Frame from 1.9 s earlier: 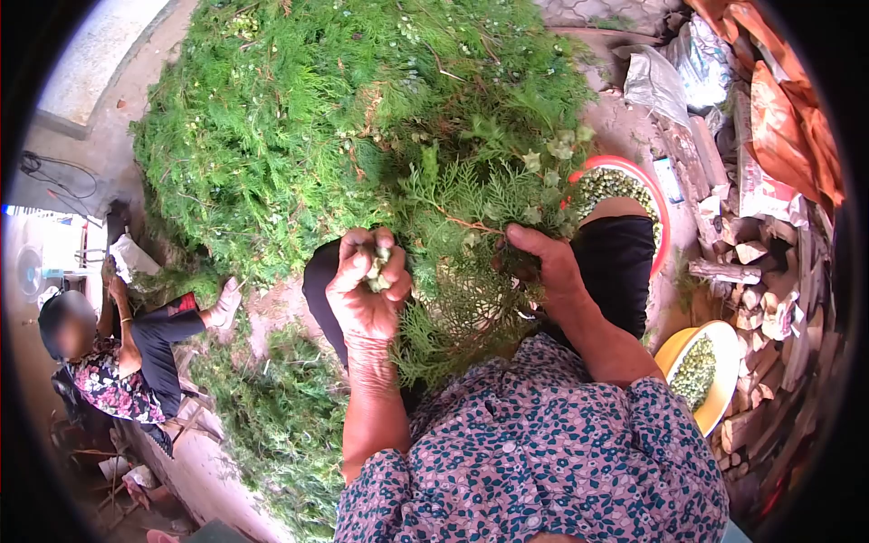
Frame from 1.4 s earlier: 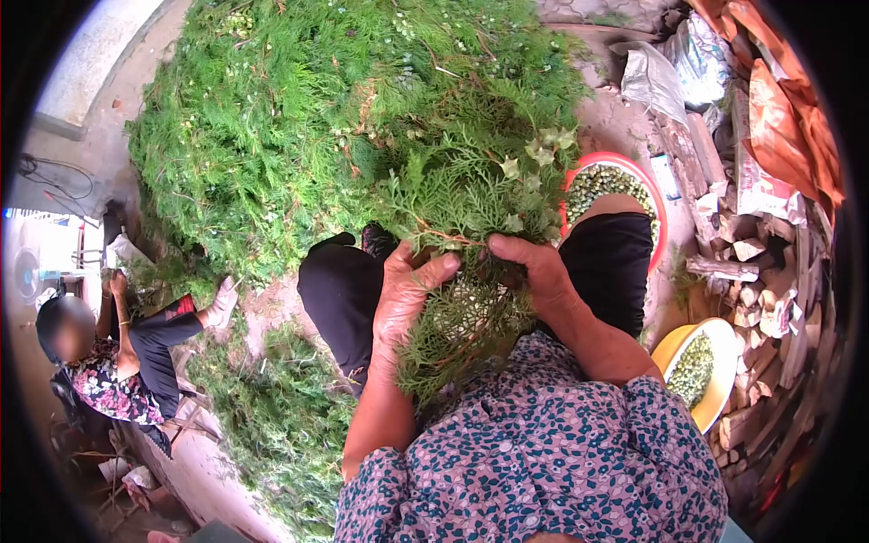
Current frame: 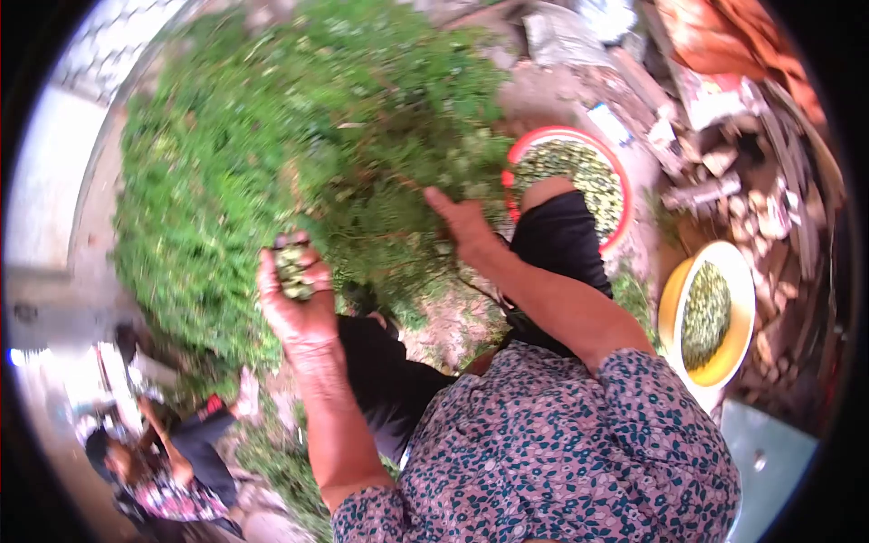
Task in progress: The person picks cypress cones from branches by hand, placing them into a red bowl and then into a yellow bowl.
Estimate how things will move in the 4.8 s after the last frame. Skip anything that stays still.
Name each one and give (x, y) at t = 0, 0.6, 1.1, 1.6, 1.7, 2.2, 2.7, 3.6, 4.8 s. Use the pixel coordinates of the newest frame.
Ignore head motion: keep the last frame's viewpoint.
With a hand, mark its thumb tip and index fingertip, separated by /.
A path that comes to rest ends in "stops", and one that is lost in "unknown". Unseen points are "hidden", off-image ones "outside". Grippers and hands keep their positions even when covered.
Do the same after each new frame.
leafy cypress branch: (405, 217) (431, 204) (439, 195) (449, 172) (465, 153) (399, 202) (365, 254) (358, 267) (371, 254)
handful of green cypress cones: (293, 269) (550, 166) hidden hidden hidden hidden hidden hidden hidden
handful of green cypress cones: hidden hidden hidden hidden hidden hidden hidden (402, 239) (419, 248)
left hand: (268, 252)/(284, 239) (551, 141)/(554, 149) (552, 128)/(550, 146) (536, 134)/(533, 134) (482, 148)/(481, 144) (384, 233)/(369, 224) (372, 277)/(371, 268) (374, 285)/(369, 280) (376, 273)/(373, 269)
right hand: (425, 200)/(434, 202) (458, 221)/(457, 227) (473, 225)/(464, 227) (474, 209)/(466, 206) (463, 206)/(458, 202) (413, 244)/(403, 229) (395, 293)/(384, 281) (402, 227)/(396, 238) (423, 241)/(409, 225)

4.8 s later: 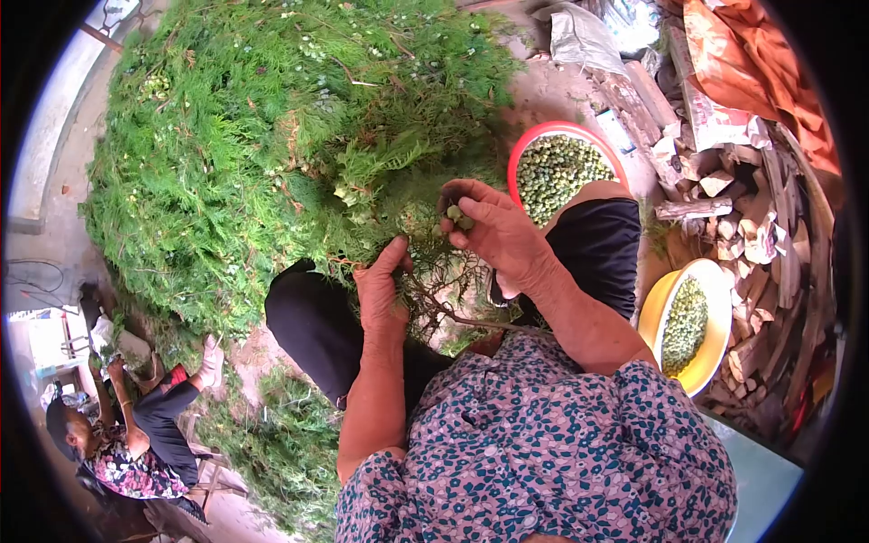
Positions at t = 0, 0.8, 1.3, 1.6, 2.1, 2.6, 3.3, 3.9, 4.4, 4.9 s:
leafy cypress branch: (394, 217) (391, 220) (398, 216) (398, 215) (388, 216) (397, 215) (400, 215) (417, 201) (410, 210) (425, 207)
handful of green cypress cones: (458, 216) (451, 223) (458, 219) (462, 218) (469, 214) hidden hidden hidden hidden (568, 179)
left hand: (397, 239)/(393, 235) (400, 236)/(395, 229) (395, 236)/(392, 231) (407, 241)/(398, 232) (393, 237)/(386, 234) (403, 242)/(394, 234) (419, 250)/(412, 238) (425, 239)/(414, 227) (426, 242)/(412, 229) (420, 241)/(405, 231)
right hand: (465, 209)/(450, 190) (450, 227)/(434, 208) (450, 235)/(459, 214) (449, 236)/(454, 215) (463, 213)/(455, 206) (430, 247)/(426, 237) (422, 234)/(425, 238) (478, 220)/(473, 218) (454, 254)/(454, 239) (571, 157)/(566, 164)

